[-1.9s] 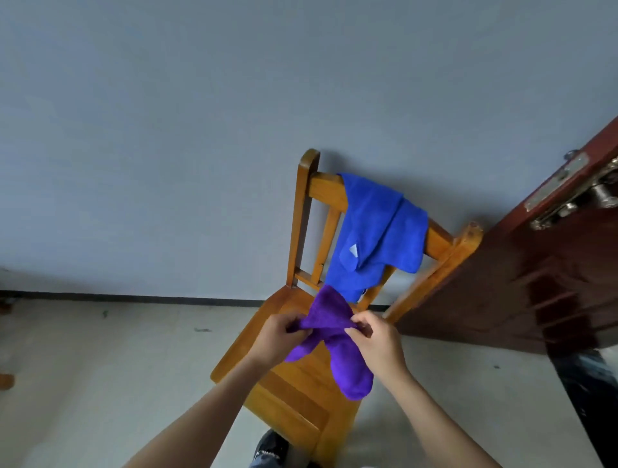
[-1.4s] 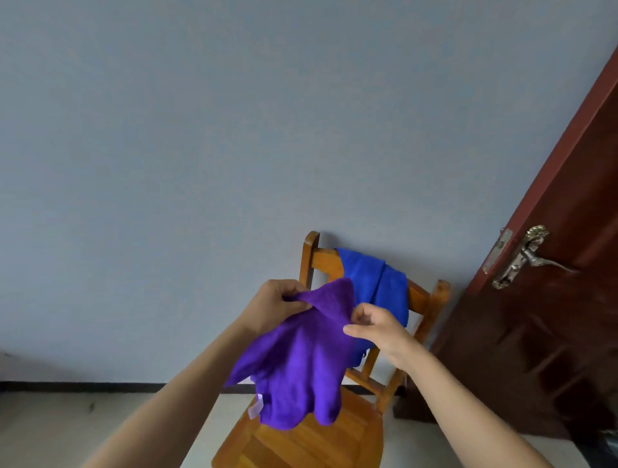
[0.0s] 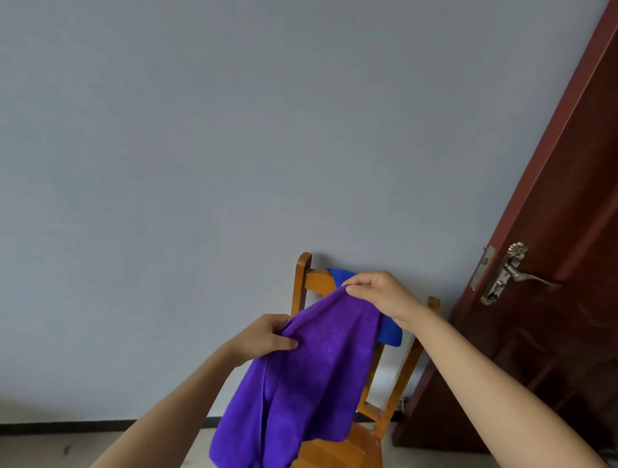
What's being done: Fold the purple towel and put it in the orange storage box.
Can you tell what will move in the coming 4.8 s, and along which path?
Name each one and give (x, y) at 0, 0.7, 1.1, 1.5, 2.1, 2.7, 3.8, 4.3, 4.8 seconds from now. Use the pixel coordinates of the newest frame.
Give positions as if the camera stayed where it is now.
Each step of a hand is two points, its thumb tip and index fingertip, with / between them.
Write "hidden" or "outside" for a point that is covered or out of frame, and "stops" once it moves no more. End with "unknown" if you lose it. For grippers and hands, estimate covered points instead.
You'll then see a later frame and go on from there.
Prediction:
purple towel: (304, 381) (304, 352) (269, 405) (260, 414) (285, 383) (274, 397) (290, 366) (295, 320) (294, 331)
left hand: (300, 342)/(302, 338) (207, 355)/(208, 335) (262, 338)/(268, 325) (271, 338)/(277, 330) (254, 357)/(251, 353) (287, 331)/(291, 327) (232, 349)/(233, 339) (227, 286)/(244, 264) (240, 291)/(241, 283)
right hand: (343, 287)/(334, 289) (354, 301)/(348, 299) (310, 359)/(310, 329) (290, 354)/(290, 346) (324, 313)/(321, 314) (290, 358)/(304, 342) (363, 280)/(356, 276) (382, 244)/(383, 241) (380, 262)/(381, 263)

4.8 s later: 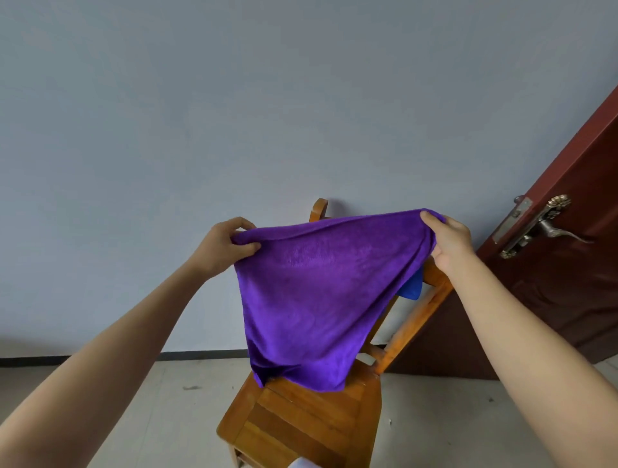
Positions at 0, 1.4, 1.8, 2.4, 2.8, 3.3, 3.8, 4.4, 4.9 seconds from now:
purple towel: (319, 290) (354, 464) outside (309, 442) (304, 439) (297, 446) (306, 431) (304, 425) (304, 424)
left hand: (257, 244)/(258, 237) (217, 417)/(219, 458) (238, 451)/outside (238, 413)/(245, 409) (241, 395)/(245, 396) (248, 400)/(246, 402) (256, 382)/(257, 380) (254, 377)/(256, 373) (250, 379)/(256, 373)
right hand: (418, 214)/(420, 216) (439, 382)/(436, 385) (418, 454)/(417, 457) (379, 442)/(378, 452) (355, 428)/(355, 439) (342, 424)/(338, 436) (343, 431)/(342, 440) (351, 418)/(351, 415) (349, 401)/(352, 402)

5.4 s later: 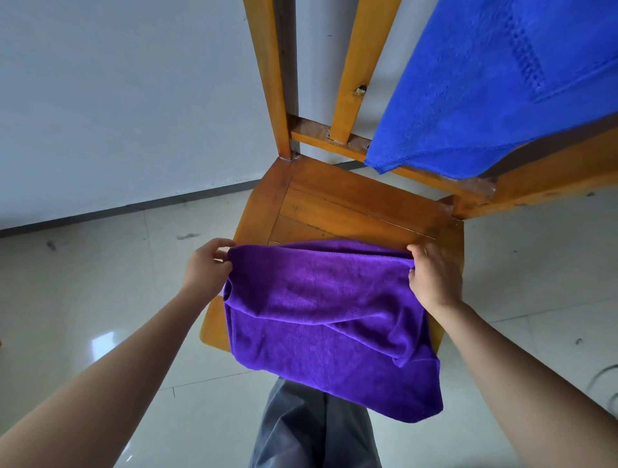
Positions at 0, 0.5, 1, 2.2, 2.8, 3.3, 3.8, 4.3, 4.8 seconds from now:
purple towel: (330, 320) (332, 330) (332, 346) (329, 326) (328, 328) (337, 342) (346, 433) (359, 399) (331, 323)
left hand: (221, 265)/(236, 245) (203, 275)/(225, 259) (188, 307)/(214, 291) (203, 287)/(217, 277) (197, 290)/(200, 284) (60, 360)/(7, 424) (49, 285)/outside (54, 431)/(80, 367) (197, 331)/(197, 330)
right hand: (413, 264)/(412, 243) (427, 298)/(441, 284) (432, 296)/(423, 289) (388, 244)/(388, 236) (423, 240)/(415, 236) outside outside outside (444, 332)/(450, 338)

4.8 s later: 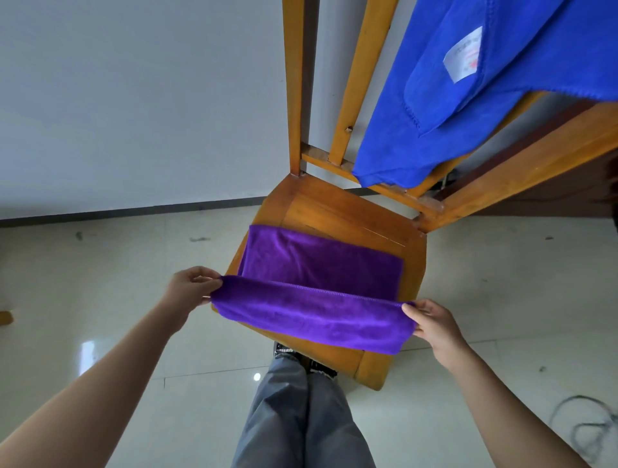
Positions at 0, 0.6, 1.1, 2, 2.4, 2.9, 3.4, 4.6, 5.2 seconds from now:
purple towel: (317, 290) (317, 278) (318, 278) (286, 268) (273, 264) (276, 269) (281, 270) (323, 212) hidden
left hand: (217, 286)/(219, 282) (252, 246)/(239, 231) (245, 299)/(245, 278) (245, 309)/(247, 289) (228, 273)/(243, 274) (236, 298)/(227, 277) (237, 328)/(250, 290) (240, 274)/(254, 194) unknown
right hand: (401, 307)/(404, 310) (392, 281)/(406, 269) (382, 304)/(401, 292) (289, 289)/(295, 286) (248, 282)/(247, 279) (261, 261)/(255, 252) (297, 336)/(289, 298) (428, 244)/(394, 160) unknown

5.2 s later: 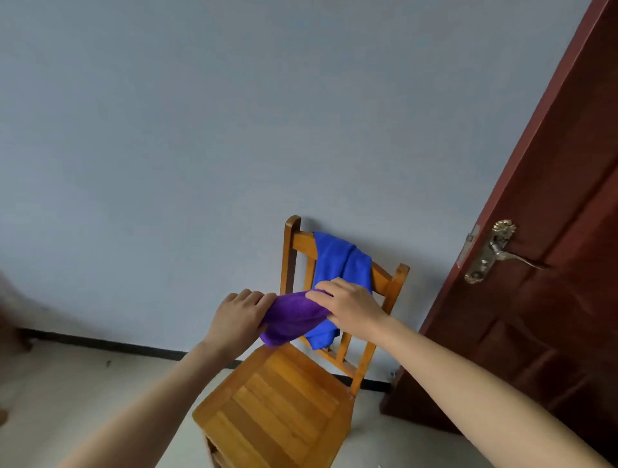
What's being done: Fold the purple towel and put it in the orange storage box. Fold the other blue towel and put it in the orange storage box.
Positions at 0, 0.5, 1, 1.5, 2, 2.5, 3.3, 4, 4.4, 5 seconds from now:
purple towel: (293, 317) outside hidden hidden hidden hidden hidden hidden hidden hidden
left hand: (262, 335)/(271, 308) outside unknown
right hand: (332, 323)/(312, 298) (118, 417)/(75, 421) outside unknown

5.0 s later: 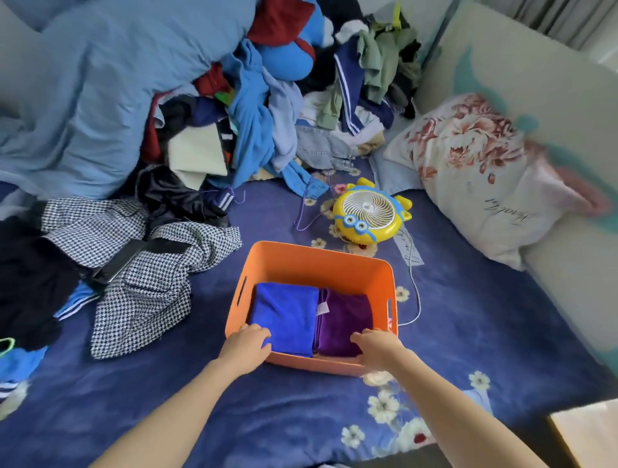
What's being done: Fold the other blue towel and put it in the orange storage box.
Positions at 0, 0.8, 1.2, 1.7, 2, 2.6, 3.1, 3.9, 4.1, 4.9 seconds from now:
left hand: (267, 337)/(266, 334) outside unknown
right hand: (358, 350)/(353, 335) outside unknown

